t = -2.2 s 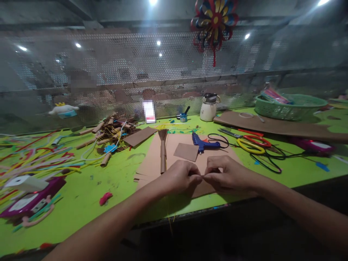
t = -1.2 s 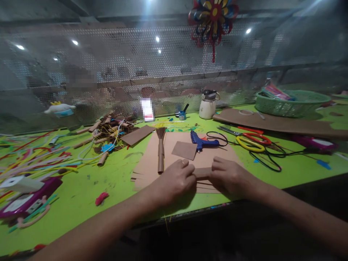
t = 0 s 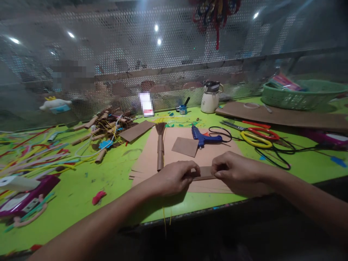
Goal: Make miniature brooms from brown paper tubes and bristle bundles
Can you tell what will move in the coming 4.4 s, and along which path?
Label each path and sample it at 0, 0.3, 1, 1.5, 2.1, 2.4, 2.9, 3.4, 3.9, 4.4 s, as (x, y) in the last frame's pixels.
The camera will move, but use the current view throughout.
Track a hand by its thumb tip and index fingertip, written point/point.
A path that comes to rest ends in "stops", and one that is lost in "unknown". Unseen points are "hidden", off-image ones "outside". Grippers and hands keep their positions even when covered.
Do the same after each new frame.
folded brown paper strip: (205, 173) (203, 172) (201, 174) (201, 175) (205, 174) (205, 174) (201, 181) (203, 180) stops
left hand: (193, 179)/(199, 177) (195, 179)/(201, 180) (194, 186)/(197, 186) (189, 191)/(194, 192) (197, 180)/(192, 184) (195, 177)/(193, 180) (193, 174)/(195, 177) (196, 175)/(194, 178) (197, 179)/(194, 181) (197, 183)/(196, 185)
right hand: (220, 175)/(217, 179) (220, 175)/(218, 178) (214, 175)/(209, 176) (221, 184)/(211, 184) (215, 180)/(217, 185) (211, 178)/(216, 183) (209, 175)/(208, 179) (213, 176)/(216, 182) (214, 175)/(216, 179) (216, 178)/(217, 180)

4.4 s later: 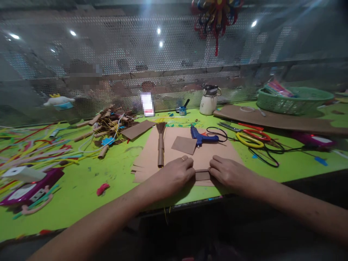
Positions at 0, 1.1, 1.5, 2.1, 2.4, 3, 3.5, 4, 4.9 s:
folded brown paper strip: (202, 175) (202, 177) (200, 175) (204, 169) (204, 168) (205, 168) (205, 167) (205, 167) hidden
left hand: (194, 177)/(194, 179) (199, 173)/(196, 180) (190, 173)/(189, 178) (197, 175)/(195, 179) (197, 172)/(195, 177) (198, 170)/(195, 173) (200, 172)/(198, 176) (200, 172)/(198, 177) (202, 172)/(198, 173)
right hand: (212, 173)/(213, 176) (206, 170)/(209, 177) (212, 170)/(210, 174) (212, 173)/(212, 178) (214, 173)/(213, 177) (217, 167)/(217, 172) (215, 166)/(215, 172) (211, 175)/(215, 180) (205, 171)/(207, 174)

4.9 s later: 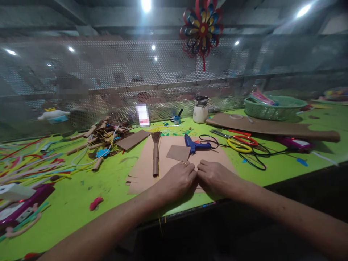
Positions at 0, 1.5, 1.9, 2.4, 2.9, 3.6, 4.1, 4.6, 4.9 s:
folded brown paper strip: hidden (194, 179) (195, 178) (195, 180) (197, 180) (201, 177) (197, 179) (195, 176) (198, 181)
left hand: (197, 180)/(193, 180) (188, 177)/(187, 181) (193, 176)/(190, 179) (185, 180)/(189, 181) (190, 181)/(191, 184) (195, 172)/(191, 181) (194, 177)/(194, 182) (190, 179)/(188, 182) (193, 185)/(193, 187)
right hand: (199, 179)/(202, 181) (203, 176)/(203, 183) (200, 175)/(203, 182) (205, 176)/(203, 181) (207, 178)/(208, 184) (209, 180)/(207, 183) (202, 176)/(201, 178) (200, 178)/(201, 180) (203, 184)/(200, 187)

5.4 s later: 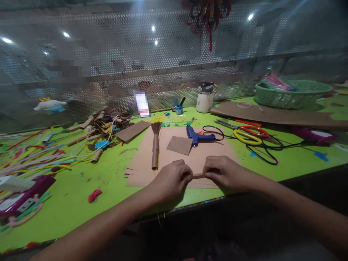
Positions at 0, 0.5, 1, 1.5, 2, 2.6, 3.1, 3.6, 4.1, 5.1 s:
folded brown paper strip: (198, 175) (198, 175) (198, 175) (197, 175) (196, 175) (197, 176) (195, 176) (187, 168) (185, 169) (197, 176)
left hand: (192, 176)/(192, 180) (190, 176)/(189, 180) (190, 175)/(186, 181) (187, 177)/(183, 184) (184, 183)/(190, 181) (190, 176)/(187, 182) (189, 175)/(187, 181) (185, 166)/(180, 173) (182, 170)/(180, 175) (193, 174)/(189, 178)
right hand: (206, 174)/(206, 178) (208, 175)/(209, 178) (209, 174)/(209, 177) (209, 173)/(210, 176) (209, 178)/(205, 180) (201, 177)/(206, 181) (202, 175)/(202, 179) (192, 165)/(192, 170) (190, 167)/(191, 171) (206, 173)/(207, 177)

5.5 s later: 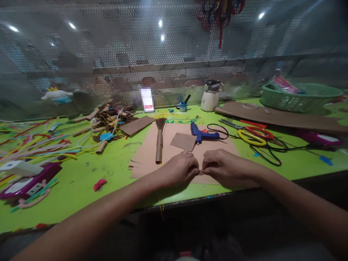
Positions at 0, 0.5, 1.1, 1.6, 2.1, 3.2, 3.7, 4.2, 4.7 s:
folded brown paper strip: (201, 173) (202, 174) (201, 173) (203, 173) (203, 174) (196, 162) (184, 147) (178, 143) (179, 141)
left hand: (200, 171)/(197, 173) (200, 173)/(196, 178) (195, 175)/(190, 179) (191, 180)/(190, 180) (189, 189)/(188, 187) (189, 164)/(187, 169) (184, 149)/(184, 157) (175, 147)/(176, 154) (174, 148)/(178, 150)
right hand: (206, 171)/(205, 175) (206, 173)/(209, 177) (210, 175)/(215, 181) (217, 177)/(218, 182) (219, 184)/(217, 183) (206, 161)/(203, 165) (189, 147)/(187, 148) (182, 139)/(185, 145) (196, 123)/(189, 128)

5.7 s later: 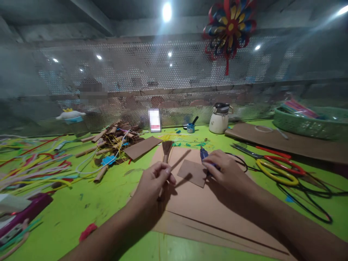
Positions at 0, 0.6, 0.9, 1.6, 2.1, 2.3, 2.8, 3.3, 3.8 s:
folded brown paper strip: (174, 167) (173, 165) (180, 175) (180, 173) stops
brown paper square: (193, 173) (189, 171) (194, 183) (188, 180) (193, 195) (194, 195) (195, 198) (196, 202) (194, 202)
left hand: (174, 169)/(173, 172) (170, 169)/(169, 168) (182, 175)/(185, 171) (182, 177)/(189, 173) (187, 182)/(191, 178) (189, 184)/(192, 181) (188, 189)/(192, 182) (186, 189)/(191, 181) (180, 183)/(185, 176)
right hand: (205, 166)/(203, 170) (200, 183)/(202, 186) (209, 185)/(203, 187) (204, 160)/(197, 165) (197, 183)/(196, 183) (196, 186)/(193, 183) (198, 187)/(196, 182) stops

